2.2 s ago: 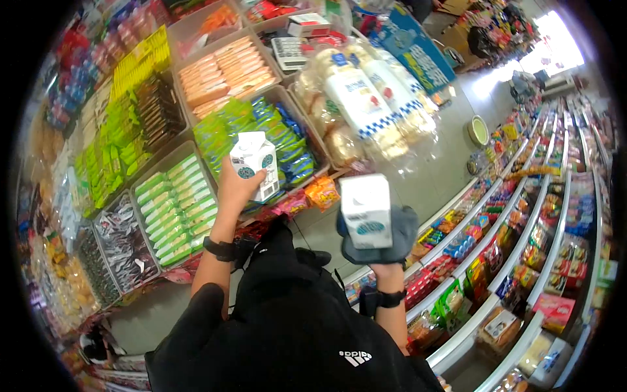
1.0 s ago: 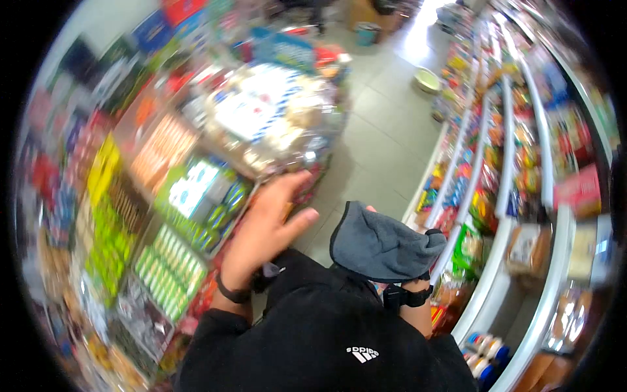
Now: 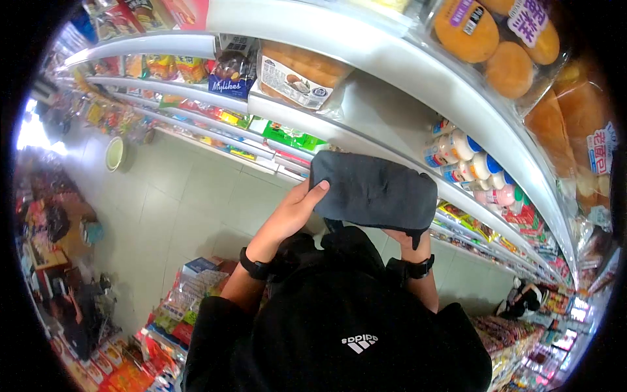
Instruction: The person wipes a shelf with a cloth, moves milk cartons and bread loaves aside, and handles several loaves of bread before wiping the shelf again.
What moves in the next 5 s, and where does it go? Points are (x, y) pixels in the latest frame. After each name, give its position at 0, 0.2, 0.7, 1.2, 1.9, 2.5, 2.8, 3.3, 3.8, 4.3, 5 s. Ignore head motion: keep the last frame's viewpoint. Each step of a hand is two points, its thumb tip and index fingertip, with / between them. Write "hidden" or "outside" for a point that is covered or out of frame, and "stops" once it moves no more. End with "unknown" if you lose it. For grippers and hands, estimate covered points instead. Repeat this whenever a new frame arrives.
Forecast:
gray and blue cleaning cloth: (373, 191) (398, 196) (363, 196) (375, 189) (374, 129) (370, 98) (367, 96) (371, 99) (381, 101) (392, 104) (418, 112)
left hand: (324, 179)/(330, 173) (314, 175)/(322, 162) (304, 172)/(323, 169) (375, 196)/(374, 180) (391, 148)/(381, 123) (407, 113)/(373, 84) (384, 104)/(370, 84) (397, 61)/(387, 49) (376, 70)/(365, 62) (403, 131)/(393, 118) (422, 118)/(417, 106)
right hand: (395, 223)/(397, 208) (400, 208)/(405, 192) (405, 212)/(394, 195) (381, 223)/(385, 194) (394, 258)/(385, 239) (393, 276)/(382, 259) (388, 275)/(377, 259) (376, 251)/(370, 235) (354, 248)/(357, 233) (330, 242)/(328, 226) (331, 239)/(329, 225)

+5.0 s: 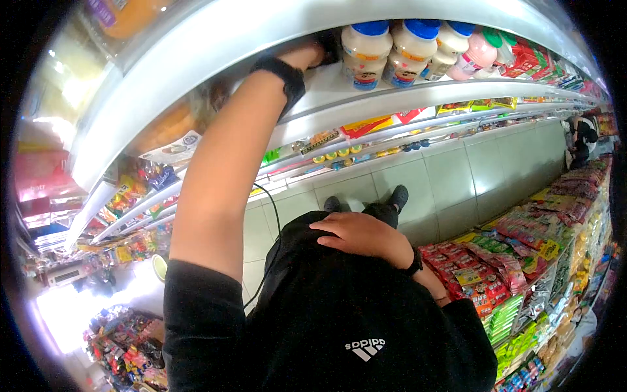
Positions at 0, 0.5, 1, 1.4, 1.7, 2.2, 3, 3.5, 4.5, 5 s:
gray and blue cleaning cloth: (321, 47) (306, 59) (288, 75) (279, 94) (310, 81) (312, 52) (299, 78) (290, 99) (250, 101) (276, 93)
left hand: (329, 50)/(318, 43) (318, 18)/(305, 15) (314, 84)/(298, 81) (306, 116)/(286, 112) (344, 119)/(315, 95) (309, 26)/(298, 9) (318, 28)/(307, 12) (320, 108)/(312, 109) (297, 84)/(250, 88) (328, 94)/(293, 83)
right hand: (322, 240)/(316, 225) (349, 238)/(346, 221) (323, 262)/(315, 245) (309, 265)/(303, 248) (303, 264)/(297, 247) (320, 252)/(312, 236) (333, 252)/(323, 238) (347, 242)/(332, 234) (402, 232)/(388, 230) (363, 243)/(355, 243)

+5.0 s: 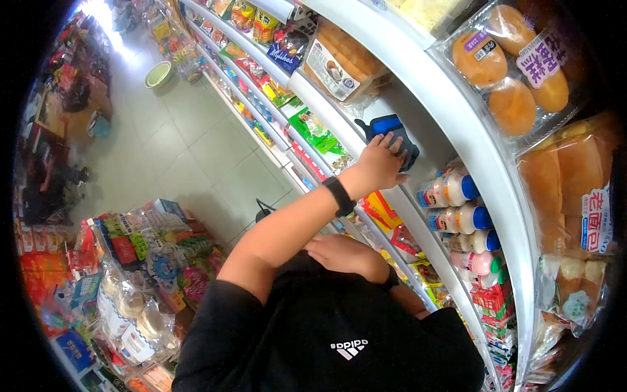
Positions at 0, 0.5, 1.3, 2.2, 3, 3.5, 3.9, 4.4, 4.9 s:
white and teal milk carton: hidden hidden hidden (205, 387) (204, 388) outside (265, 249) (275, 111) (284, 117)
white and teal milk carton: hidden hidden hidden (187, 384) (214, 335) (287, 251) (340, 242) (333, 158) (399, 140)
gray and blue cleaning cloth: (392, 139) (396, 130) outside outside hidden hidden hidden hidden hidden
left hand: (407, 177)/(403, 148) (401, 155)/(399, 148) outside outside (192, 382)/(193, 390) outside (262, 259)/(242, 198) (267, 103)/(292, 61) (274, 113)/(316, 79)
right hand: (310, 254)/(303, 248) (323, 292)/(306, 287) (278, 335)/(268, 337) (197, 381)/(174, 379) (218, 336)/(197, 307) (319, 251)/(269, 231) (367, 241)/(320, 207) (350, 159)/(349, 130) (402, 128)/(437, 141)

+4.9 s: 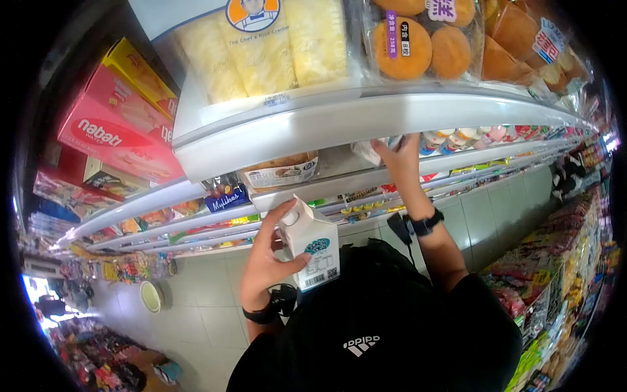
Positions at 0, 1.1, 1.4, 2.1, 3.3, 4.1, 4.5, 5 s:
white and teal milk carton: (312, 246) (397, 191) (388, 174) (375, 149) (382, 144) (392, 140) stops
left hand: (308, 255)/(292, 200) (405, 202)/(382, 166) (403, 192)/(369, 165) (390, 149)/(363, 126) (366, 112)/(371, 110) (370, 115)/(370, 112) (368, 115)/(372, 114) (369, 120)/(371, 119)
right hand: (370, 140)/(393, 113) (412, 214)/(416, 164) (420, 200)/(424, 159) (427, 212)/(418, 190) (403, 158)/(407, 141) (407, 130)/(402, 121) (417, 120)/(400, 117) (406, 169)/(413, 140)

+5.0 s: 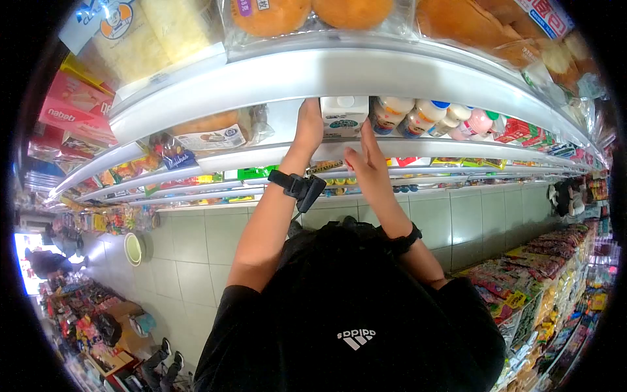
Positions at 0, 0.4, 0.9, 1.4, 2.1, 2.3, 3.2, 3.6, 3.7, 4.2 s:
white and teal milk carton: (344, 118) (346, 114) (346, 111) (345, 112) (341, 108) (339, 107) (344, 109) (343, 105) (344, 104) (348, 105)
left hand: (314, 89)/(324, 88) (337, 109)/(326, 87) (350, 127)/(325, 86) (351, 131)/(330, 99) (303, 81)/(320, 77) (298, 84)/(315, 78) (361, 120)/(333, 89) (359, 117)/(330, 85) stops
right hand: (347, 146)/(366, 116) (363, 154)/(370, 125) (366, 177)/(357, 163) (382, 194)/(371, 184) (399, 201)/(389, 195) (397, 205)/(387, 199) (397, 204)/(387, 199) (393, 207)/(383, 203) (392, 208)/(382, 204) (386, 211)/(377, 207)

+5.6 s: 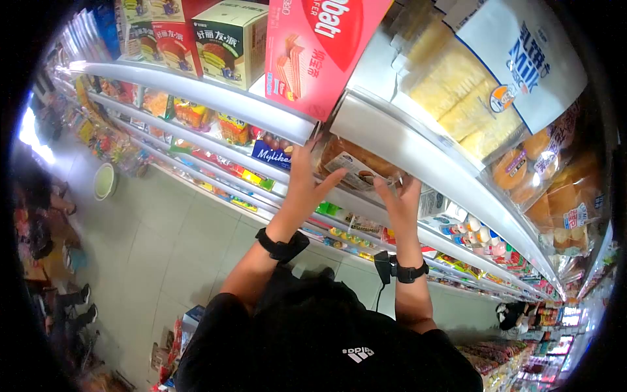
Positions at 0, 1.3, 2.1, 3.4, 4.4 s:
bread loaf in clear bag with white label: (357, 167) (394, 255) (418, 286) (411, 296) (416, 310)
left hand: (338, 164)/(323, 136) (353, 230)/(382, 223) (392, 308)/(414, 309) (406, 326)/(355, 282) (398, 334)/(369, 308)
right hand: (376, 176)/(398, 153) (411, 279)/(424, 283) (433, 276)/(447, 276) (431, 300)/(416, 258) (428, 323)/(429, 286)

